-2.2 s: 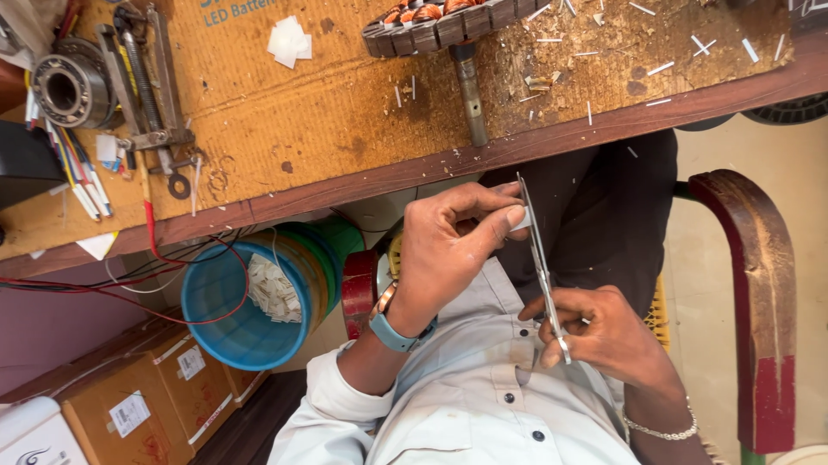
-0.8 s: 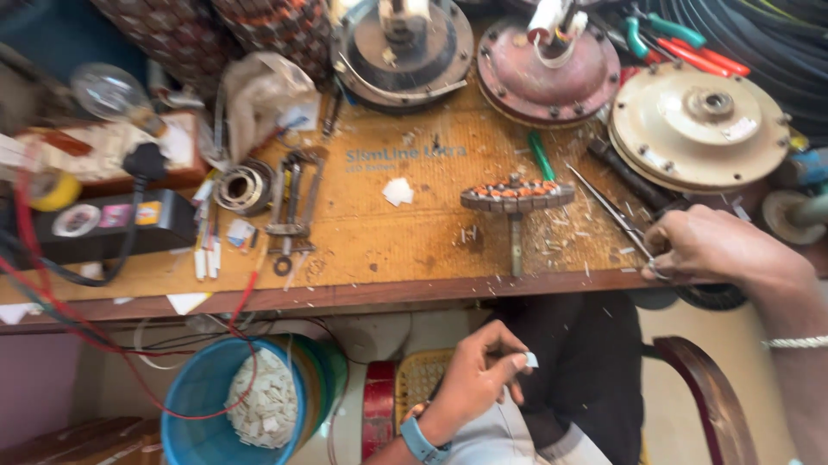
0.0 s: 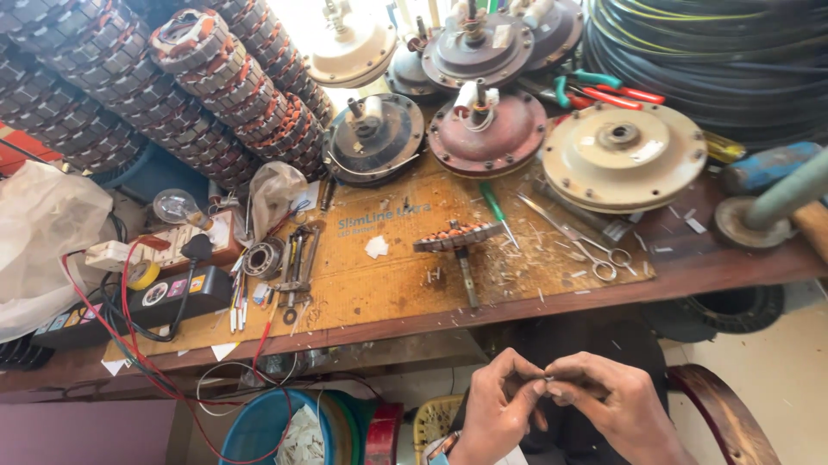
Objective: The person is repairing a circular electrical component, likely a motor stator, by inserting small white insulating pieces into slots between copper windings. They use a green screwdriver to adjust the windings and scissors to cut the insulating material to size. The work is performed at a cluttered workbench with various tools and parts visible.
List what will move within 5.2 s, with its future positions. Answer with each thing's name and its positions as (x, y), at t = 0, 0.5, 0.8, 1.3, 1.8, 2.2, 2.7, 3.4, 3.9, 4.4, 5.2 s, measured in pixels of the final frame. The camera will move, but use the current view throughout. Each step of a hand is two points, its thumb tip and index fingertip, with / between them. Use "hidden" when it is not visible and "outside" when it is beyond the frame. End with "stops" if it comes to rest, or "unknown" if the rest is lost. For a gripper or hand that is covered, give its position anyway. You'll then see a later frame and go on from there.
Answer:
small white insulating piece: (549, 378) (590, 429) (568, 423) (502, 358) (499, 340) (527, 325) (628, 358) (451, 347) (461, 326) (470, 318) (491, 337)
left hand: (543, 380)/(536, 380) (583, 428)/(587, 423) (562, 419)/(562, 416) (495, 358)/(493, 355) (484, 342)/(479, 322) (512, 321)/(520, 312) (622, 363)/(629, 352) (450, 354)/(445, 347) (454, 323)/(445, 321) (475, 314)/(464, 301) (484, 330)/(485, 311)
right hand: (556, 388)/(555, 370) (602, 456)/(607, 444) (579, 449)/(589, 438) (513, 358)/(513, 349) (508, 356)/(517, 340) (528, 329)/(538, 322) (634, 363)/(644, 355) (457, 356)/(462, 345) (471, 332)/(472, 322) (481, 330)/(482, 319) (500, 341)/(501, 347)

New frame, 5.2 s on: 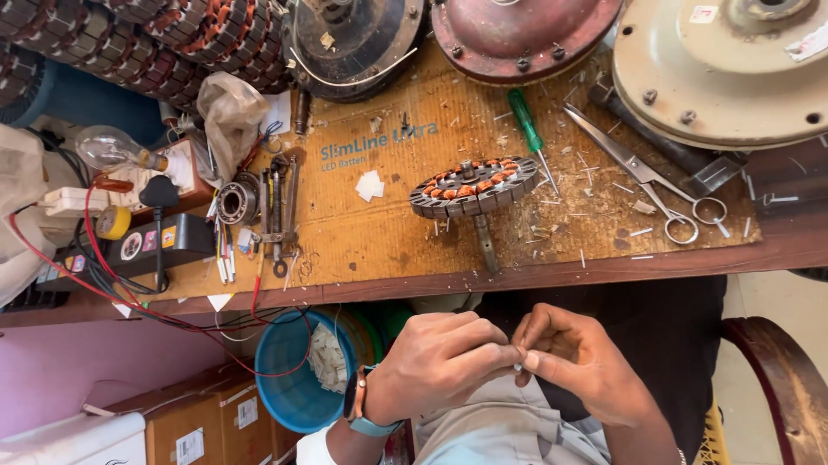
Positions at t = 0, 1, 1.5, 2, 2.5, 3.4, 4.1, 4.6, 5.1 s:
small white insulating piece: (519, 364) (580, 338) (603, 309) (519, 214) (514, 219) (513, 223) (502, 241) (501, 228) (499, 219)
copper-wound stator with shaft: (474, 186) (474, 186) (466, 210) (477, 220) (470, 218) (473, 218) (469, 233) (480, 223) (481, 219)
left hand: (514, 374)/(515, 354) (469, 249)/(445, 201) (475, 224)/(464, 190) (493, 236)/(485, 191) (477, 233)/(494, 191) (478, 232)/(497, 194) (477, 251)/(496, 188) (485, 243)/(493, 197) (490, 238)/(487, 193)
right hand: (527, 354)/(529, 354) (589, 344)/(575, 317) (601, 309)/(613, 307) (524, 211)/(534, 209) (527, 218)/(524, 214) (528, 229)/(530, 221) (517, 243)/(516, 232) (518, 229)/(516, 223) (528, 250)/(503, 221)

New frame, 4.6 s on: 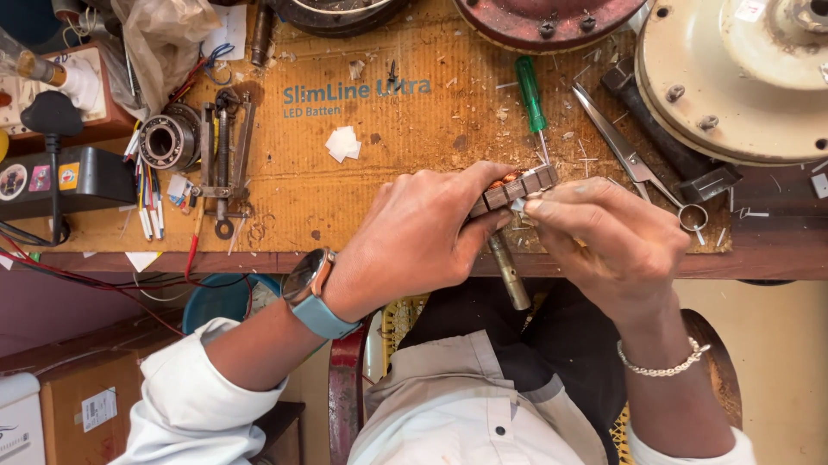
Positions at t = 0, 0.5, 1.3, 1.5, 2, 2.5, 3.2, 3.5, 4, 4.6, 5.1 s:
copper-wound stator with shaft: (498, 198) (497, 194) (490, 198) (489, 196) (476, 200) (475, 207) (478, 244) (481, 244) (479, 237) stops
left hand: (497, 220)/(511, 169) (501, 215)/(501, 164) (494, 223)/(505, 172) (490, 222)/(494, 186) (486, 228)/(508, 182) (484, 234)/(508, 186) (491, 271)/(468, 224) (496, 274)/(470, 227) (490, 267)/(471, 223) (477, 283)/(477, 247) (476, 281)/(474, 241)
right hand: (533, 209)/(538, 201) (542, 232)/(527, 198) (536, 226)/(517, 206) (534, 219)/(509, 202) (529, 240)/(501, 217) (517, 232)/(507, 210) (490, 264)/(504, 220) (495, 265)/(512, 222) (491, 263)/(510, 225) (497, 271)/(507, 232) (495, 265)/(507, 232)

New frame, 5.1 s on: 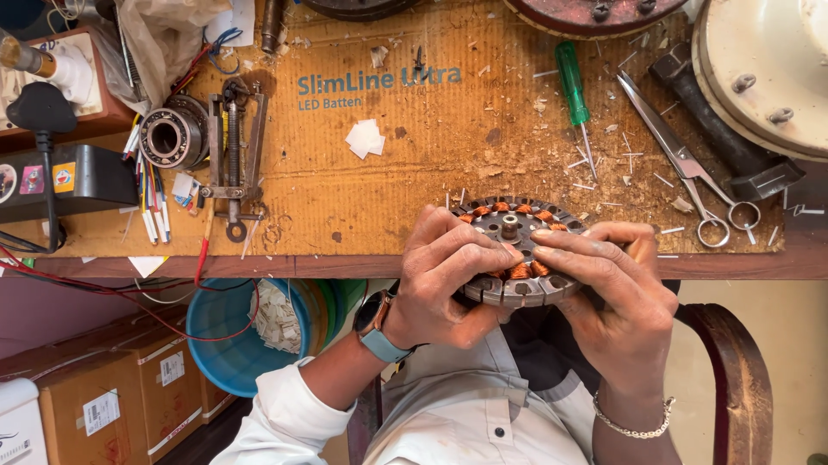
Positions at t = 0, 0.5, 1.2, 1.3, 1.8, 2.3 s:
copper-wound stator with shaft: (512, 252) (512, 252) (507, 250) (505, 255) (501, 254) (524, 201)
left hand: (507, 298)/(510, 259) (513, 296)/(509, 259) (513, 272)/(503, 239) (509, 275)/(496, 247) (507, 275)/(508, 236) (510, 219)/(536, 188)
right hand: (529, 282)/(545, 249) (526, 275)/(545, 252) (527, 254)/(544, 217) (523, 263)/(538, 229) (527, 265)/(541, 226) (572, 143)/(588, 93)

